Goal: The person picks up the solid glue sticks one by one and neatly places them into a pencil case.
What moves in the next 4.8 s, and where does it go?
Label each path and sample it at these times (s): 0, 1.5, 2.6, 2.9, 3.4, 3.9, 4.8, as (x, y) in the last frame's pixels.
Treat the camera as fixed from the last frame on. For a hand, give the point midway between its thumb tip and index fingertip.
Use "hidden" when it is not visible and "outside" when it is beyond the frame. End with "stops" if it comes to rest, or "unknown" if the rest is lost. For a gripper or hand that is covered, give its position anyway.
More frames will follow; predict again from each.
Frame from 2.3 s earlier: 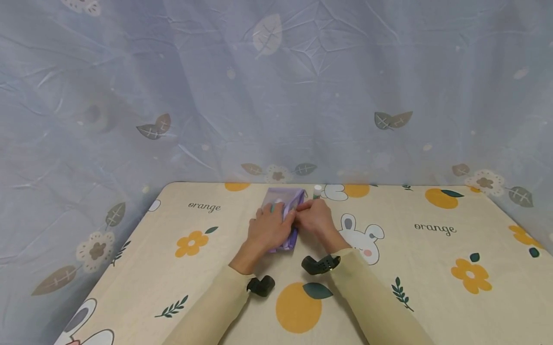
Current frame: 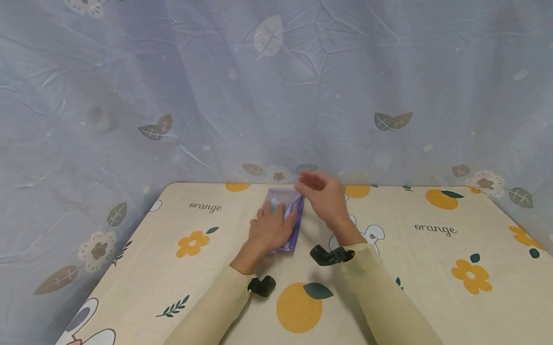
right hand: (298, 179) (311, 170) (327, 166) (327, 168) (323, 174) (321, 181) (316, 190)

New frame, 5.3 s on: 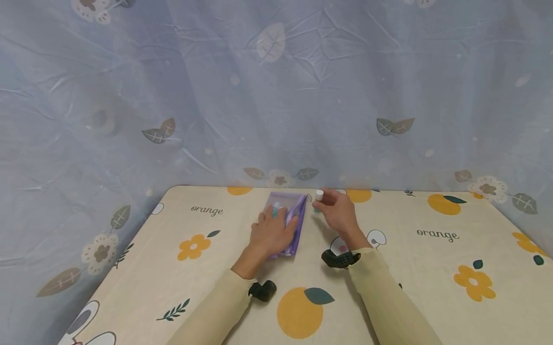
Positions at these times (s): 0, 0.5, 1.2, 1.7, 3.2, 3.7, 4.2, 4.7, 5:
green glue stick with white cap: (318, 201) (318, 201) (319, 202) (318, 202) (304, 210) (300, 212) hidden hidden hidden
right hand: (315, 197) (315, 198) (317, 199) (316, 199) (303, 206) (299, 211) (295, 213) stops

